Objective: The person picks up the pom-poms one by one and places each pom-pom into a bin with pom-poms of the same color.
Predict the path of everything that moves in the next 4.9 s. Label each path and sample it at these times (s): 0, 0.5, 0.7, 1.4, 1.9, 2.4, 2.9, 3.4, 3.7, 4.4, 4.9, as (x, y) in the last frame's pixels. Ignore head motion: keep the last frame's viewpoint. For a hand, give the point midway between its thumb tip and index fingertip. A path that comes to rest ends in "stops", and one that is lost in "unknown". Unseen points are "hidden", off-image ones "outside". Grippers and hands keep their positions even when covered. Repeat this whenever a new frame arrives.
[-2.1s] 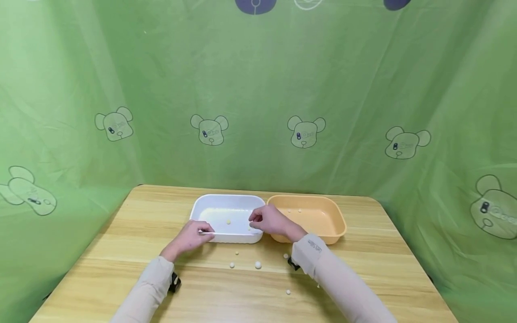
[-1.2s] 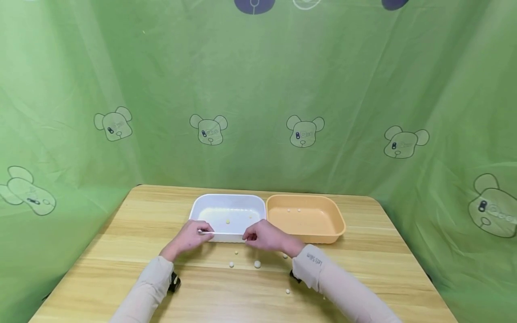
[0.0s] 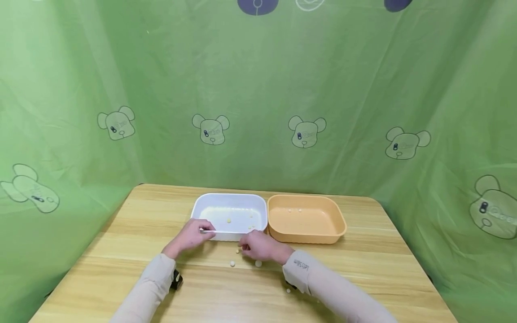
small yellow pom-pom: (238, 251) (237, 251) (238, 254) (239, 257) (239, 259) (240, 259) (242, 256) (246, 248) (248, 241) (253, 228) (251, 217)
right hand: (253, 249) (252, 253) (251, 254) (251, 257) (252, 258) (253, 259) (256, 256) (260, 248) (262, 241) (265, 227) (264, 216)

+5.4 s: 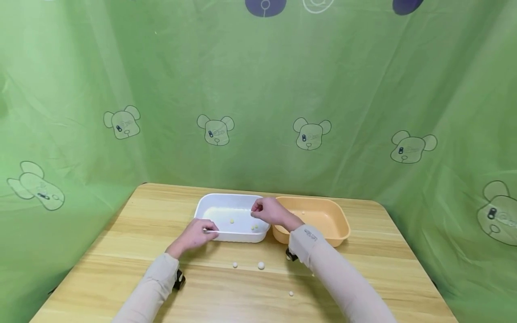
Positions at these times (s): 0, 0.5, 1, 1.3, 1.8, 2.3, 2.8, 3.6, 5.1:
left hand: (233, 233) (233, 233) (232, 234) (232, 234) (232, 233) (232, 233) (233, 234) (244, 233) (249, 264)
right hand: (265, 213) (264, 210) (262, 209) (260, 210) (261, 208) (262, 208) (271, 211) (315, 224) (334, 238)

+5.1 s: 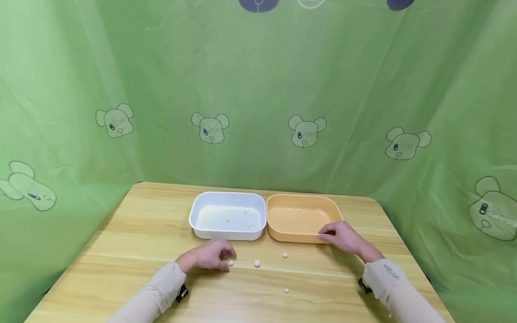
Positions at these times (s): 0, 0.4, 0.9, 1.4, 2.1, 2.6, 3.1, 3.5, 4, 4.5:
medium white pom-pom: (231, 262) (231, 262) (231, 262) (231, 263) (234, 260) (243, 250) (253, 235) (259, 226) (266, 221) (270, 216)
left hand: (245, 261) (245, 262) (245, 261) (245, 263) (248, 261) (257, 250) (266, 235) (272, 227) (279, 221) (284, 216)

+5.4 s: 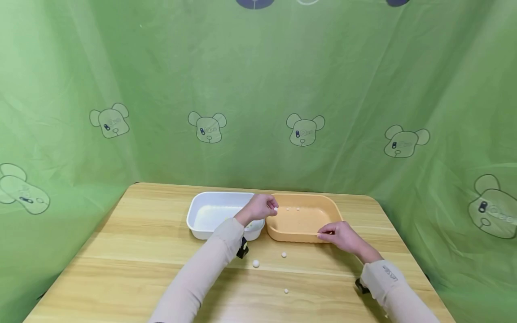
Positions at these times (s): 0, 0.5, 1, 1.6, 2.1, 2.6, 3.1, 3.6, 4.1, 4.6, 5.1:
left hand: (289, 210) (290, 208) (290, 208) (287, 208) (285, 221) (281, 241) (272, 258) (269, 264) (269, 264) (270, 265) (272, 258)

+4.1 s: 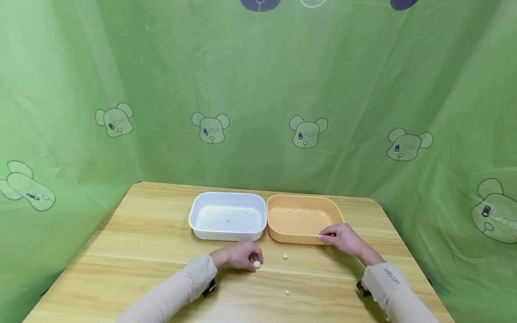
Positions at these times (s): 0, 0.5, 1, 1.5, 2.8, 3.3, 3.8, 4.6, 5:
large white pom-pom: (257, 264) (258, 263) (261, 257) (265, 246) (271, 217) (271, 210) (272, 205) stops
left hand: (271, 265) (272, 266) (273, 260) (278, 247) (285, 218) (285, 212) (286, 206) stops

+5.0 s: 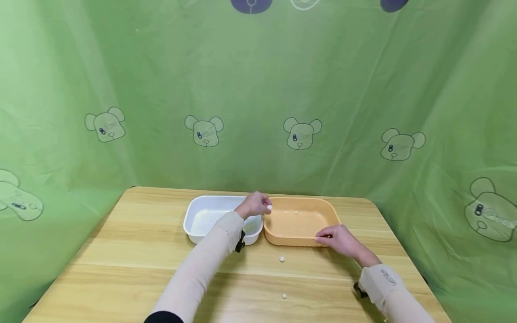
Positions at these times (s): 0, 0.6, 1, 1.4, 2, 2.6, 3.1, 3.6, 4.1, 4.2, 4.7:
left hand: (283, 209) (282, 207) (283, 217) (284, 230) (290, 247) (295, 254) (296, 258) (295, 261) (293, 264) stops

